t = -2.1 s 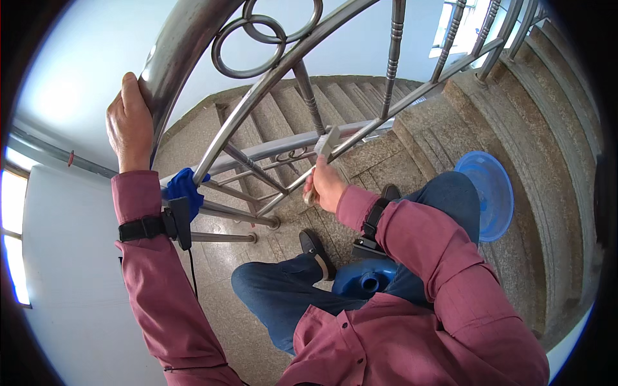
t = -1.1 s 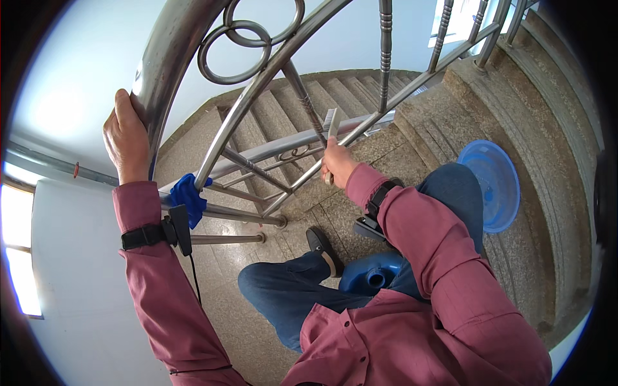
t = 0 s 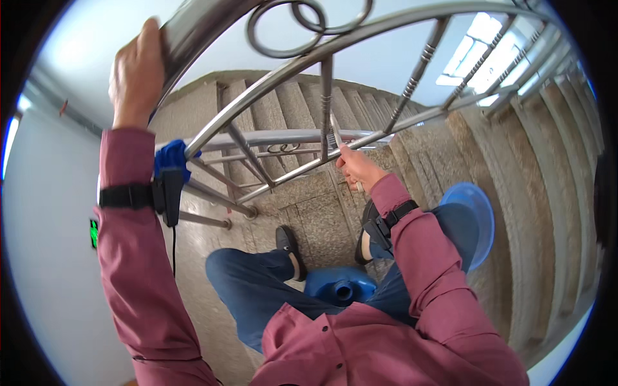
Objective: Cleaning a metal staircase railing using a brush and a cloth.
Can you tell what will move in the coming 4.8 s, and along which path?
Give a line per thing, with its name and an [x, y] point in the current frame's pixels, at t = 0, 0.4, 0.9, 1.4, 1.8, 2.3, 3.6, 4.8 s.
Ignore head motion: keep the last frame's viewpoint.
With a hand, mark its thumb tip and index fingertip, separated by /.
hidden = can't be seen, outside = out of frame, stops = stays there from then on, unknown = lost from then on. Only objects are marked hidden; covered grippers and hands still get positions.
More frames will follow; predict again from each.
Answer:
cream-colored scrub brush: [340, 143] [341, 146] [349, 144] [345, 151] [336, 161] [335, 156] [317, 162] [337, 151]
right hand: [341, 145]/[339, 166] [344, 150]/[343, 171] [347, 140]/[346, 159] [344, 144]/[338, 162] [336, 156]/[328, 175] [337, 146]/[329, 163] [319, 153]/[309, 169] [337, 148]/[330, 160]

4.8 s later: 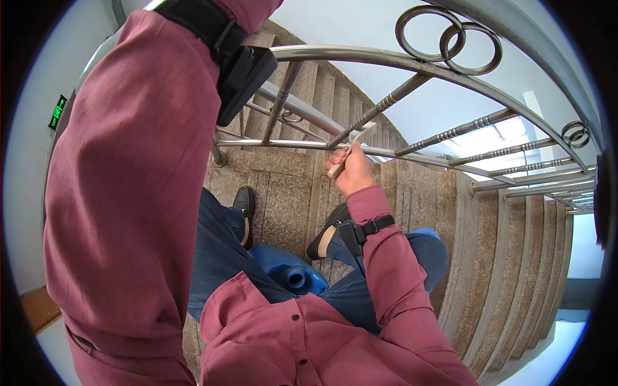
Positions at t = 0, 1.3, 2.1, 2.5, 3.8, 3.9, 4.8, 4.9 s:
cream-colored scrub brush: [353, 145] [353, 143] [387, 146] [347, 145] [352, 144] [349, 138] [344, 133] [351, 144]
right hand: [355, 143]/[344, 149] [355, 139]/[346, 148] [384, 147]/[372, 153] [352, 156]/[352, 159] [357, 153]/[361, 161] [354, 145]/[358, 154] [348, 141]/[352, 152] [354, 152]/[355, 162]

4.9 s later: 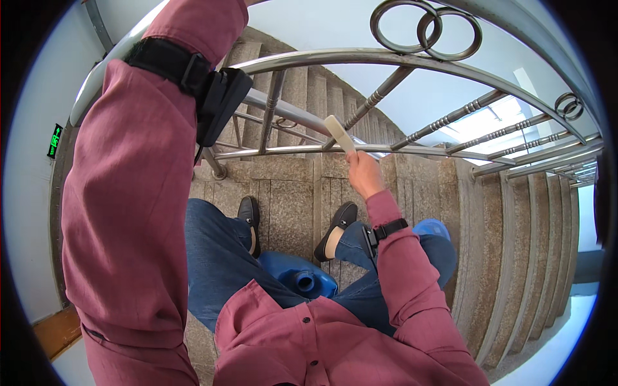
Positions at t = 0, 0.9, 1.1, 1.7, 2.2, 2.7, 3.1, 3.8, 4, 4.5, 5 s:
cream-colored scrub brush: [347, 145] [342, 153] [340, 136] [344, 144] [360, 152] [350, 147] [353, 153] [344, 150] [336, 147] [342, 154] [342, 160]
right hand: [350, 152]/[353, 162] [340, 163]/[333, 170] [339, 144]/[331, 154] [347, 153]/[344, 162] [368, 161]/[369, 168] [361, 153]/[366, 157] [362, 159]/[367, 163] [352, 156]/[356, 164] [340, 155]/[345, 163] [348, 164]/[349, 163] [346, 171]/[346, 172]

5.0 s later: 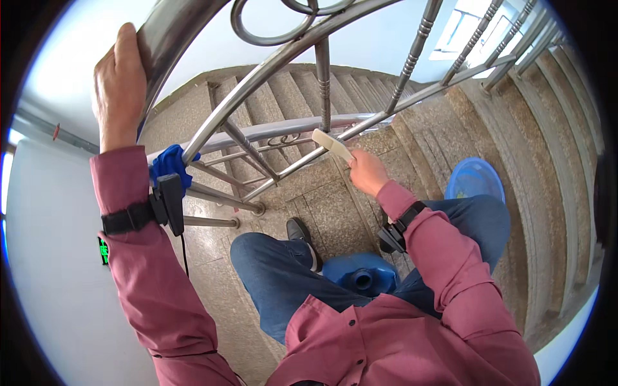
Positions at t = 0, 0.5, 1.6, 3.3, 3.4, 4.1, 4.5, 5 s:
cream-colored scrub brush: [343, 152] [327, 144] [335, 146] [326, 158] [328, 155] [333, 146] [323, 160] [330, 154]
left hand: [130, 27]/[142, 50] [130, 25]/[143, 54] [127, 27]/[140, 53] [121, 34]/[131, 54] [120, 35]/[131, 58] stops
right hand: [351, 161]/[353, 161] [335, 156]/[339, 157] [346, 156]/[349, 157] [323, 159]/[317, 170] [325, 157]/[319, 167] [329, 150]/[325, 160] [322, 161]/[315, 173] [327, 155]/[322, 167]

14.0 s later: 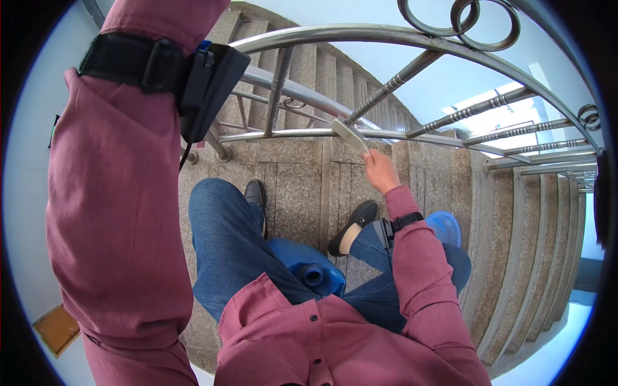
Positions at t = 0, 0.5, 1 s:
cream-colored scrub brush: [359, 145] [363, 147] [339, 135]
right hand: [366, 154]/[366, 159] [371, 155]/[371, 160] [344, 146]/[345, 150]

